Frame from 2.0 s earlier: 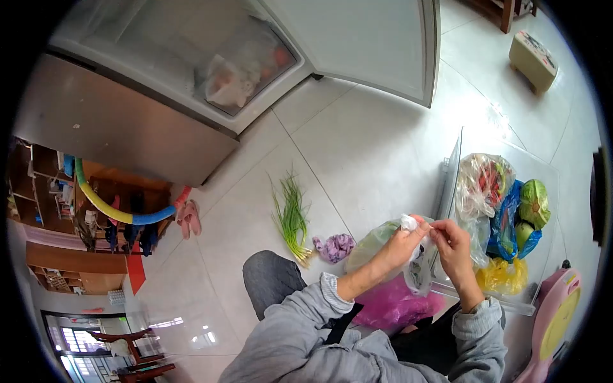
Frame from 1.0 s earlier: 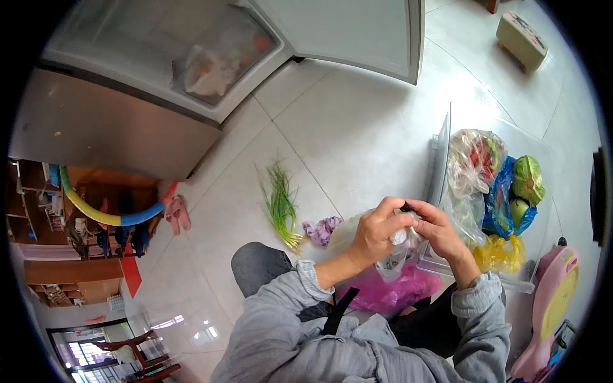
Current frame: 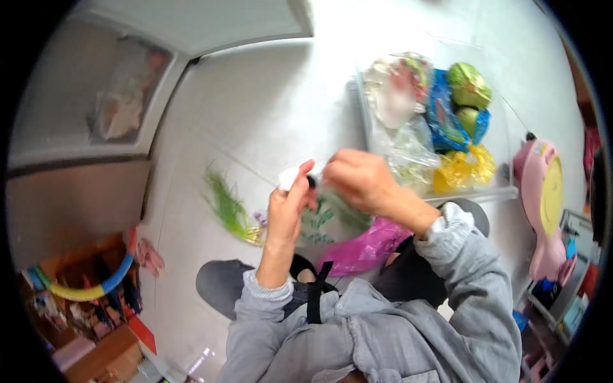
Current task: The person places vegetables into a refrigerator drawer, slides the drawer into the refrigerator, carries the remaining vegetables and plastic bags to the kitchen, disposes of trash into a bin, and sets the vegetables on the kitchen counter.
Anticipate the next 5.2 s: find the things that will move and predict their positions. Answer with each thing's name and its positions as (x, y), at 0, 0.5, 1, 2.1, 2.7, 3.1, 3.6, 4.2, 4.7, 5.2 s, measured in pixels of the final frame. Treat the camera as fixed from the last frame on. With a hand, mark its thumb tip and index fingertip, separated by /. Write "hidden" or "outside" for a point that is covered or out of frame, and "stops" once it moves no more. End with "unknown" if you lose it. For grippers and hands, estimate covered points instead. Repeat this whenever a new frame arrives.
translucent vegetable bag with green print: (328, 215) (329, 211) (329, 178) (466, 106) (476, 113) (476, 113) (476, 113) (476, 113) (476, 113) (492, 134)
bunch of green onions: (230, 209) (230, 209) (230, 209) (225, 203) (226, 202) (285, 181) (268, 164) (232, 134) (346, 107) (353, 86)
purple patterned cloth: (261, 218) (261, 218) (261, 218) (261, 218) (261, 218) (292, 203) (323, 166) (318, 131) (386, 130) (408, 92)
pink plastic bag: (364, 249) (364, 249) (364, 249) (364, 249) (364, 249) (364, 249) (338, 243) (342, 223) stops
left hand: (305, 180)/(310, 168) (313, 184)/(316, 176) (331, 197)/(335, 192) (245, 221)/(228, 232) (251, 221)/(251, 222) (284, 213)/(276, 211) (292, 188)/(286, 173) (267, 156)/(272, 145) (367, 136)/(362, 123) (369, 123)/(366, 114)
right hand: (336, 179)/(334, 176) (334, 190)/(337, 179) (339, 181)/(329, 170) (474, 92)/(481, 81) (426, 101)/(430, 95) (350, 205)/(346, 193) (342, 236)/(339, 230) (428, 125)/(426, 108) (501, 137)/(507, 137) (512, 145)/(514, 150)

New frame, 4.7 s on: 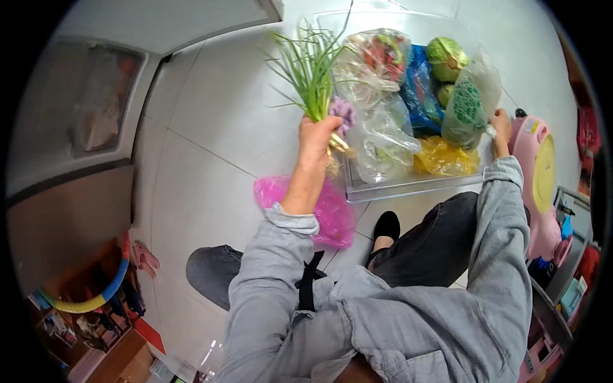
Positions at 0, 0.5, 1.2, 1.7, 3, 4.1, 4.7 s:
translucent vegetable bag with green print: (470, 101) (476, 110) (478, 78) (468, 50) outside outside outside
clear plastic refrigerator drawer: (407, 107) (413, 109) (423, 102) (429, 79) outside outside outside
bunch of green onions: (314, 91) (322, 67) (313, 76) (312, 98) outside outside outside
purple patterned cloth: (341, 113) (335, 99) (336, 99) (351, 122) outside outside outside
left hand: (338, 119)/(333, 106) (339, 106)/(336, 97) (347, 95)/(337, 89) (360, 116)/(345, 107) outside outside outside
right hand: (487, 113)/(494, 113) (500, 122)/(502, 126) (501, 115)/(505, 118) (496, 61)/(501, 62) outside outside outside

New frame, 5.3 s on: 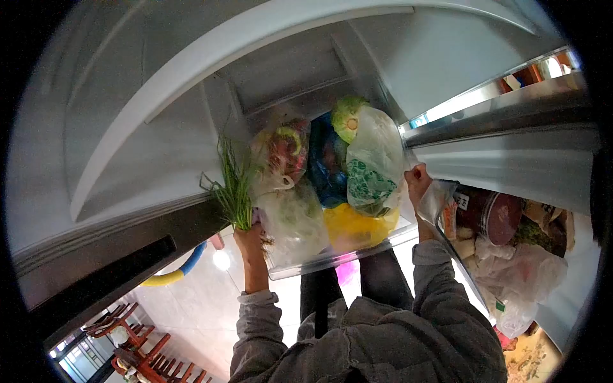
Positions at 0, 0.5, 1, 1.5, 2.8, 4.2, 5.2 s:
translucent vegetable bag with green print: (374, 163) (358, 182) (353, 128) (326, 163) (312, 112) (296, 84) hidden
clear plastic refrigerator drawer: (324, 174) (307, 195) (302, 143) (281, 184) (275, 144) (254, 125) (266, 174)
bunch of green onions: (237, 193) (227, 213) (228, 168) (209, 203) (268, 212) (271, 285) (246, 318)
purple patterned cloth: (257, 217) (249, 237) (238, 230) (226, 223) (283, 240) (295, 312) (275, 329)
left hand: (252, 238)/(247, 231) (250, 218)/(246, 210) (245, 157)/(242, 152) (223, 233)/(216, 227) (275, 252)/(274, 240) (292, 320)/(287, 310) (273, 336)/(268, 327)
right hand: (404, 191)/(411, 192) (398, 180)/(405, 181) (398, 127)/(404, 125) (391, 207)/(395, 200) (333, 160)/(325, 169) (243, 165)/(241, 152) (326, 248)/(323, 235)

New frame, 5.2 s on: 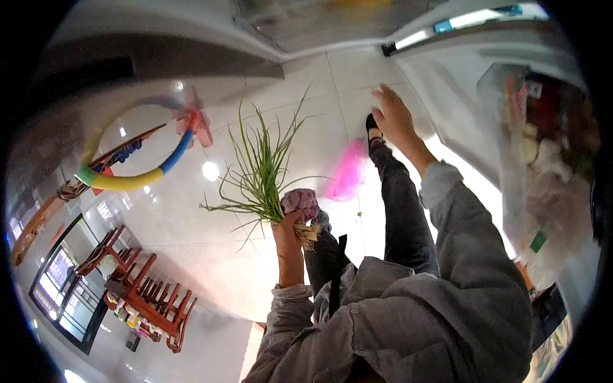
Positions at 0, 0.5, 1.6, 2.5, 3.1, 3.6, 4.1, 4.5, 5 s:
bunch of green onions: (264, 187) (273, 214) (270, 210) (313, 211) (342, 208) (338, 216) (321, 232) (297, 244) (277, 252)
purple patterned cloth: (300, 204) (296, 222) (289, 224) (322, 233) (346, 232) (347, 239) (340, 252) (325, 268) (298, 271)
small white garlic clove: hidden hidden hidden (424, 222) (423, 218) (425, 225) (421, 244) hidden hidden
left hand: (297, 212)/(292, 201) (293, 230)/(289, 224) (285, 229)/(285, 230) (320, 234)/(317, 227) (347, 235)/(341, 223) (344, 244)/(341, 230) (335, 258)/(333, 242) (316, 274)/(317, 262) (301, 281)/(299, 269)
right hand: (376, 107)/(376, 93) (360, 202)/(363, 199) (362, 212)/(361, 214) (408, 213)/(407, 214) (424, 215)/(423, 215) (422, 222)/(421, 221) (415, 242)/(413, 236) (352, 271)/(347, 265) (311, 282)/(311, 274)

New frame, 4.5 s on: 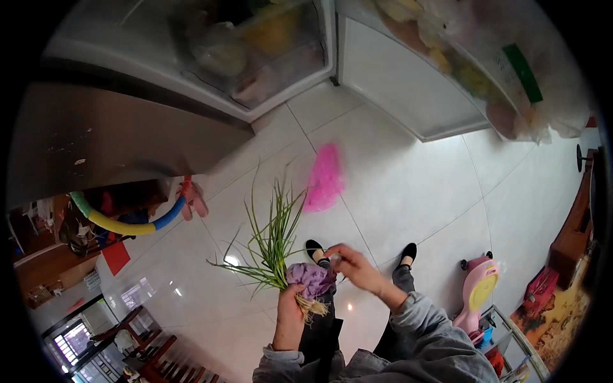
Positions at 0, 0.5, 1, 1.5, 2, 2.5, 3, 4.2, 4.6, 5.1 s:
bunch of green onions: (271, 251) (245, 252) (252, 234) (266, 214) (237, 224) (194, 226) (188, 236) (184, 243) (168, 236) (175, 237)
purple patterned cloth: (311, 278) (271, 274) (280, 260) (327, 243) (296, 235) (240, 240) (226, 250) (220, 256) (204, 251) (209, 244)
small white garlic clove: hidden hidden hidden (401, 177) (349, 93) (187, 90) (128, 127) (156, 137) (146, 99) (183, 79)
left hand: (301, 285)/(301, 272) (276, 287)/(273, 273) (286, 259)/(291, 257) (312, 243)/(315, 242) (276, 233)/(282, 230) (226, 236)/(232, 236) (216, 246)/(218, 244) (204, 254)/(211, 253) (190, 249)/(198, 248) (196, 241)/(201, 245)
right hand: (334, 262)/(327, 257) (283, 279)/(281, 268) (305, 268)/(295, 255) (399, 187)/(389, 181) (372, 121)/(348, 104) (248, 112)/(228, 97) (180, 134)/(172, 125) (196, 139)/(194, 134) (188, 101)/(186, 105) (206, 82)/(209, 87)

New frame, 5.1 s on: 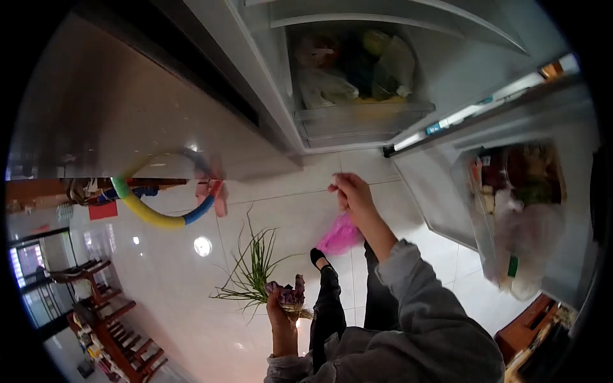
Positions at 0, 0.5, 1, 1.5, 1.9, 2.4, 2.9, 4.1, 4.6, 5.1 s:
bunch of green onions: (254, 278) (252, 273) (253, 276) (268, 297) (276, 298) (269, 299) (272, 300) (275, 340) (258, 370) outside
purple patterned cloth: (288, 293) (291, 286) (288, 284) (290, 311) (294, 307) (292, 310) (293, 307) (313, 342) (298, 369) outside
pink plastic bag: (339, 236) (339, 236) (339, 236) (339, 236) (334, 246) (336, 256) (322, 270) (314, 283) (301, 296) (283, 326)
refrigerator door with shelves: (512, 196) (512, 196) (512, 196) (512, 196) (512, 196) (512, 196) (512, 196) (546, 147) (565, 164) (535, 139)
left hand: (277, 288)/(280, 292) (276, 286)/(279, 286) (273, 283)/(280, 281) (281, 308)/(287, 307) (287, 308)/(292, 307) (284, 309)/(291, 307) (288, 308)/(289, 305) (303, 342)/(306, 332) (286, 369)/(293, 362) outside
right hand: (338, 176)/(334, 177) (280, 97)/(279, 95) (296, 119)/(292, 120) (341, 240)/(342, 233) (329, 242)/(330, 240) (333, 261)/(329, 253) (316, 270)/(317, 268) (537, 249)/(533, 253) (508, 284)/(507, 282) (490, 253)/(483, 249)

